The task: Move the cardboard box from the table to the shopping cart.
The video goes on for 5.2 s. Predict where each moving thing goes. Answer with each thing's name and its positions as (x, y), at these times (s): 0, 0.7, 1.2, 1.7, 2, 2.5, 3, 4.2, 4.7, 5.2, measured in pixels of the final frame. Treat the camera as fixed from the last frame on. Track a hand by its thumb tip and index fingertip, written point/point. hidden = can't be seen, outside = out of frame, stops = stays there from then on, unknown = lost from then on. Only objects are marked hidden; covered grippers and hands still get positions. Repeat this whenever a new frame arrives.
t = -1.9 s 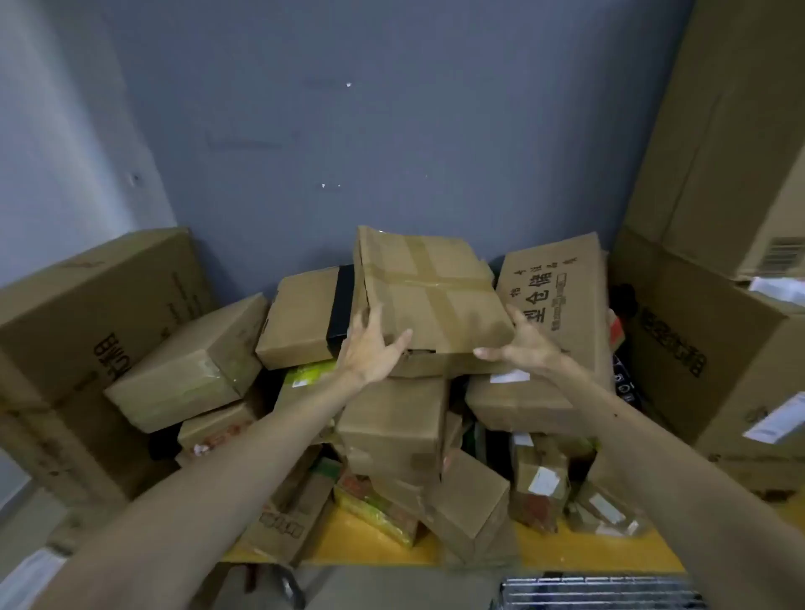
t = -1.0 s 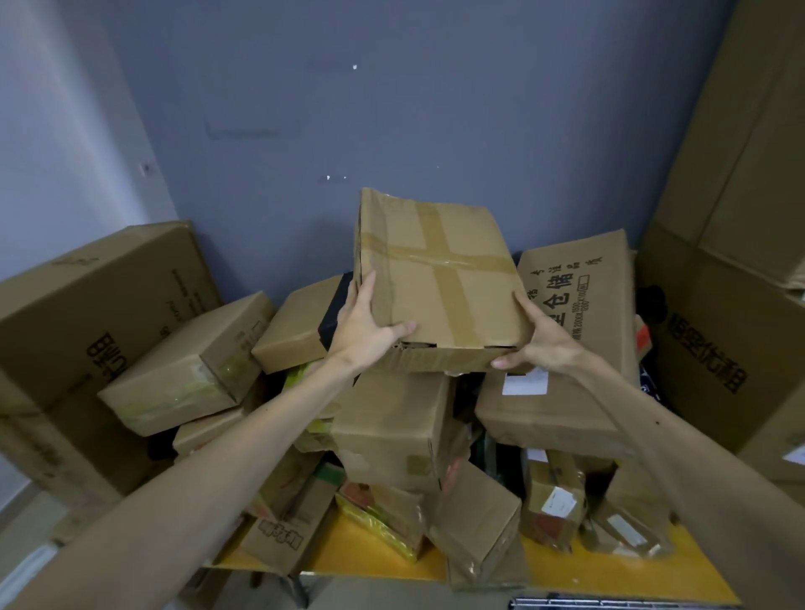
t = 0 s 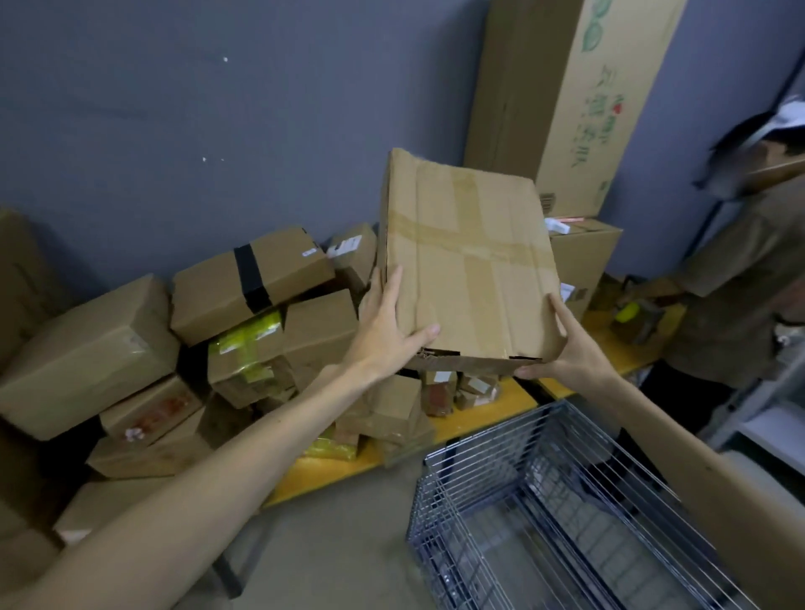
cardboard box with crossed brown tape: (472, 262) (627, 451) (640, 518) (603, 537) (571, 545) (549, 527) (541, 536) stops
left hand: (441, 323)/(395, 260) (623, 511)/(560, 442) (642, 568)/(579, 512) (606, 571)/(555, 538) (576, 585)/(535, 554) (569, 579)/(532, 551) (541, 584)/(523, 553) (552, 498)/(531, 475) (532, 559)/(499, 518) outside/(416, 605)
right hand: (513, 375)/(551, 294) (690, 575)/(687, 479) outside/(698, 547) (657, 588)/(650, 560) (609, 561)/(608, 558) (582, 538)/(588, 529) (579, 552)/(580, 549) (608, 502)/(612, 472) (611, 567)/(598, 503) outside/(491, 568)

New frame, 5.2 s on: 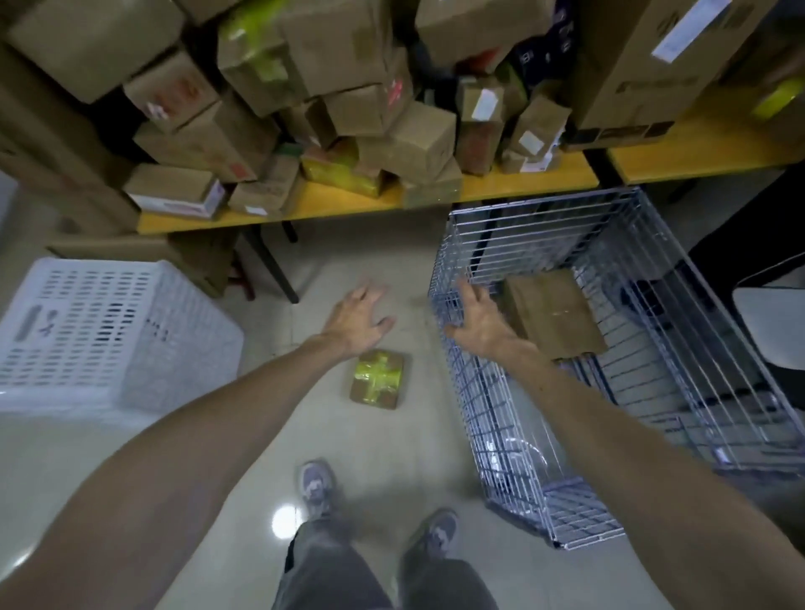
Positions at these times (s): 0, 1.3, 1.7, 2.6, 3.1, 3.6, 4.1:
small box with yellow tape: (377, 379) (375, 377) (375, 379) (365, 313) (451, 238) (596, 206) (625, 214)
left hand: (392, 316)/(384, 284) (366, 408)/(363, 372) (367, 407)/(362, 371) (354, 361)/(345, 297) (420, 298)/(429, 213) (558, 257)/(576, 180) (589, 254)/(605, 197)
right hand: (443, 327)/(461, 274) (381, 412)/(391, 373) (381, 412)/(393, 377) (377, 311)/(383, 314) (439, 305)/(496, 241) (565, 258)/(617, 216) (652, 221)/(637, 247)

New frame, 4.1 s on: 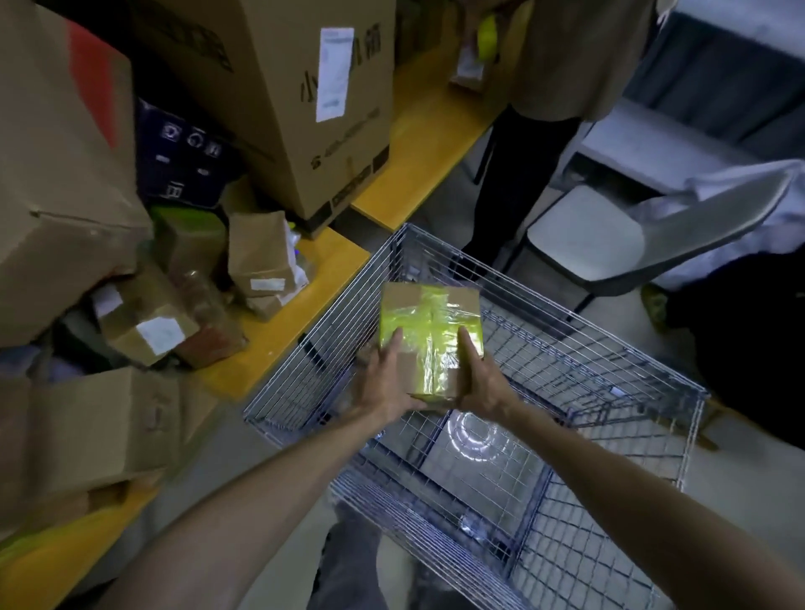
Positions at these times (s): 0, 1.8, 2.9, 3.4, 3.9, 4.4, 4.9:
small box with yellow tape: (430, 340) (404, 319) (404, 329) (404, 329) (404, 329) (404, 329) hidden
left hand: (429, 404)/(395, 321) (381, 358)/(383, 324) (357, 371)/(349, 335) (207, 430)/(173, 363) unknown
right hand: (461, 336)/(461, 345) (416, 342)/(421, 332) (403, 381)/(421, 335) (303, 389)/(340, 287) outside unknown

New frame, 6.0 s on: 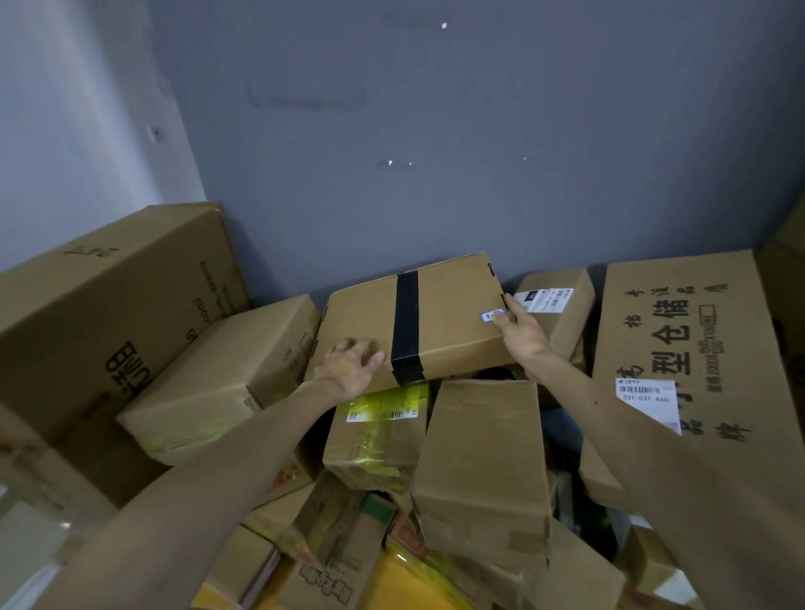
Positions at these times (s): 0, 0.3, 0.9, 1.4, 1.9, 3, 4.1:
flat box with black tape stripe: (409, 321) (436, 303) (463, 210) (480, 228) (461, 254) hidden outside
left hand: (382, 352)/(370, 339) (384, 332)/(367, 315) (497, 244)/(407, 230) (436, 259)/(400, 204) (423, 328)/(386, 241) unknown
right hand: (500, 313)/(504, 297) (525, 298)/(530, 282) (520, 272)/(576, 247) (608, 250)/(636, 209) (551, 349)/(566, 265) unknown

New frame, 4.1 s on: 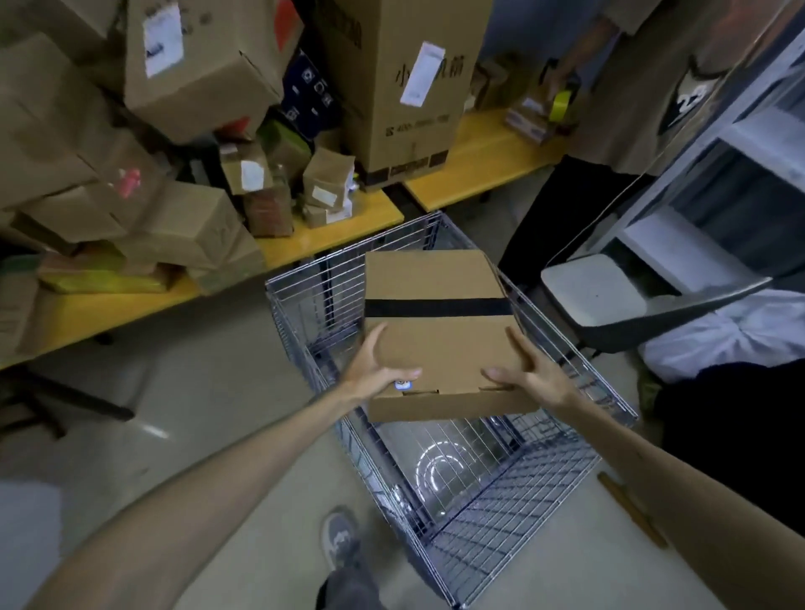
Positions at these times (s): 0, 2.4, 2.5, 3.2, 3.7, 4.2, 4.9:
flat box with black tape stripe: (440, 325) (351, 373) (353, 360) stops
right hand: (478, 370)/(504, 324) (393, 393)/(389, 375) (393, 393)/(392, 379) (447, 358)/(450, 338) (440, 283)/(444, 211) (283, 124)/outside (180, 48)/outside

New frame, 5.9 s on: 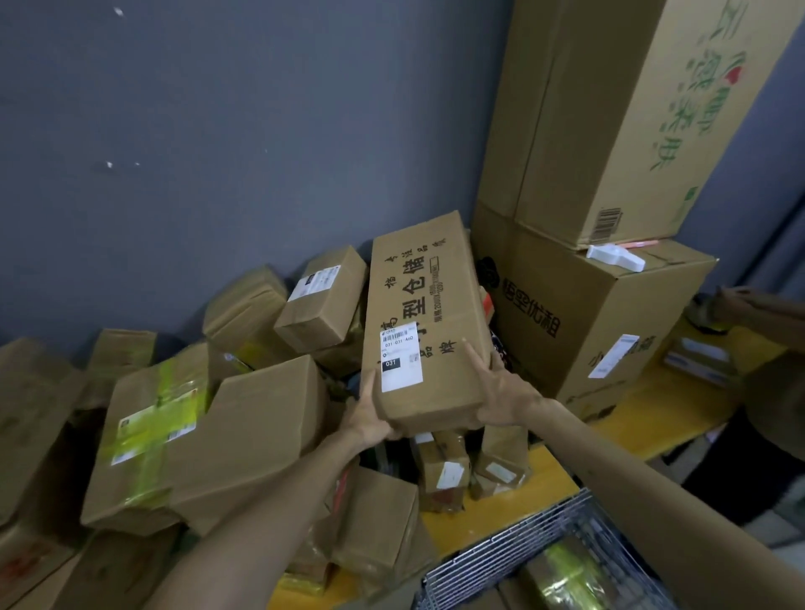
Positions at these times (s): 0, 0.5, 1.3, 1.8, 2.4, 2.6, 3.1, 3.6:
long box with Chinese print and white label: (425, 314) (439, 293) (441, 298) (447, 273) (527, 395) (612, 486) outside outside
left hand: (401, 435)/(374, 368) (418, 391)/(384, 324) (436, 401)/(401, 325) (418, 412)/(376, 306) outside/(367, 470) outside/(458, 568) outside outside
right hand: (476, 409)/(465, 336) (475, 395)/(490, 316) (497, 396)/(506, 314) (492, 414)/(524, 313) outside/(657, 590) outside outside outside

